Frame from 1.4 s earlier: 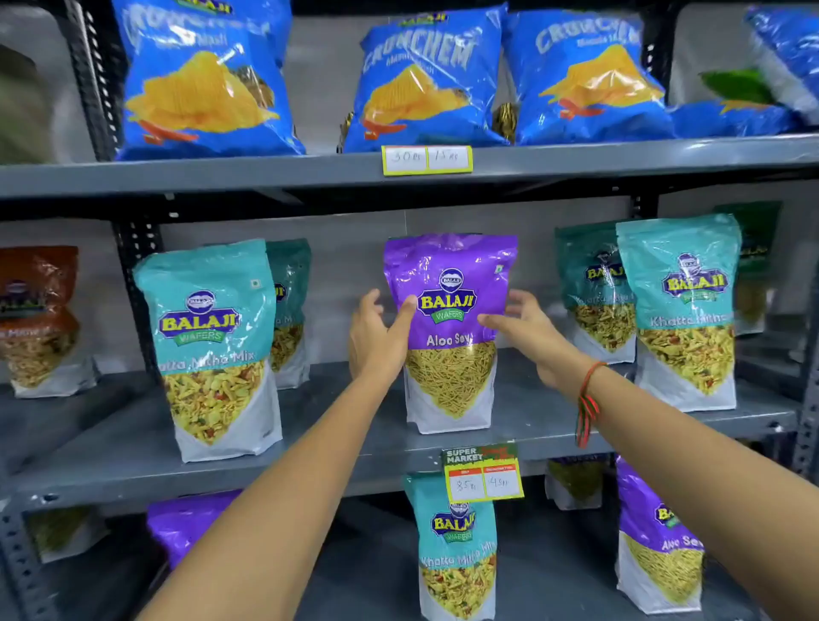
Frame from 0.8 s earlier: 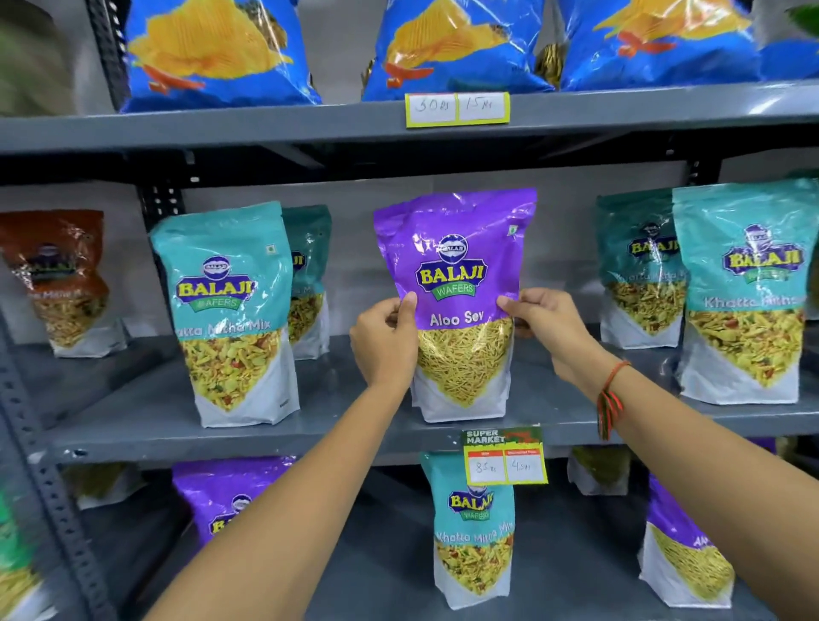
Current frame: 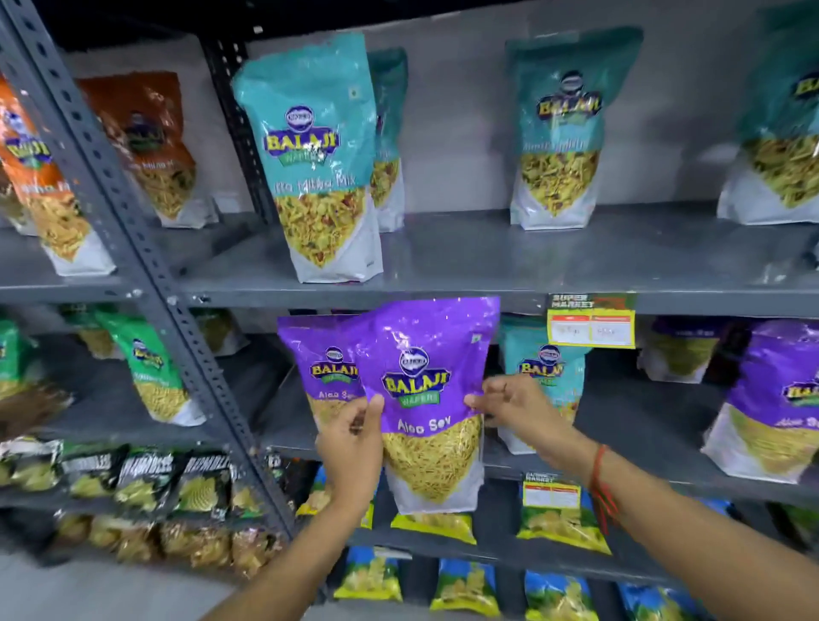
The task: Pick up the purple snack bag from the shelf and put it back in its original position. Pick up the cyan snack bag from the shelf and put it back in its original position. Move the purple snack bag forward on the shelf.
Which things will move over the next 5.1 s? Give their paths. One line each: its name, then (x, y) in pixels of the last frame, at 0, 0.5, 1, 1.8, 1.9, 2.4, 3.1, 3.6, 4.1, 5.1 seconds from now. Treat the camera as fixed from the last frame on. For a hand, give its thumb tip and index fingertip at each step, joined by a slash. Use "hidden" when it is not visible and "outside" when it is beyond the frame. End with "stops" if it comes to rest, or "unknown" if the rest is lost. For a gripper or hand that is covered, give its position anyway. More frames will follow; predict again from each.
purple Balaji Aloo Sev snack bag: (426, 407) (430, 383) (444, 363) stops
cyan Balaji Khatta Mitha Mix snack bag: (544, 382) (544, 382) (544, 382) (551, 399) (558, 416) (576, 438) (559, 168) (550, 175) (573, 173) (587, 166)
left hand: (375, 397)/(379, 422) (398, 385)/(395, 392) (463, 385)/(456, 378) (523, 390)/(513, 416) (528, 407)/(515, 435) (531, 409)/(540, 447) (529, 124)/(522, 162) (537, 238)/(505, 206) (558, 256)/(527, 230) (411, 352)/(401, 345)
right hand: (468, 404)/(470, 415) (457, 388)/(465, 399) (508, 395)/(509, 394) (586, 396)/(577, 403) (592, 407)/(593, 426) (628, 422)/(620, 436) (620, 137)/(635, 178) (577, 231)/(586, 195) (591, 265)/(598, 220) (491, 374)/(496, 344)

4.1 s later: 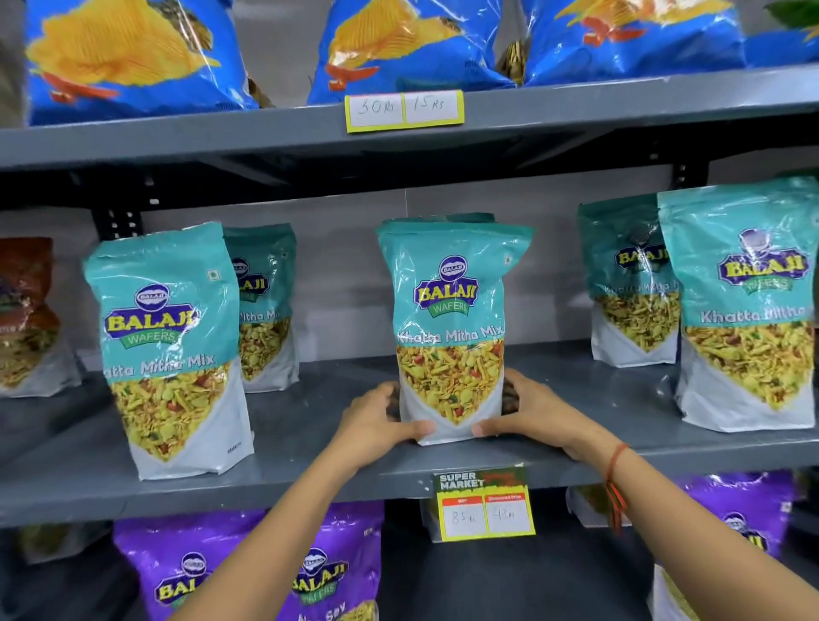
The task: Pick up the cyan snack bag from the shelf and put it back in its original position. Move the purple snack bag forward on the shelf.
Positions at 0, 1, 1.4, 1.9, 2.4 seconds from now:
purple Balaji Aloo Sev snack bag: (326, 583) (326, 583) (329, 589) (385, 579) (459, 573)
left hand: (438, 430)/(412, 394) (275, 570)/(263, 560) outside outside outside/(428, 619)
right hand: (473, 436)/(478, 381) (355, 618)/(364, 565) outside outside outside

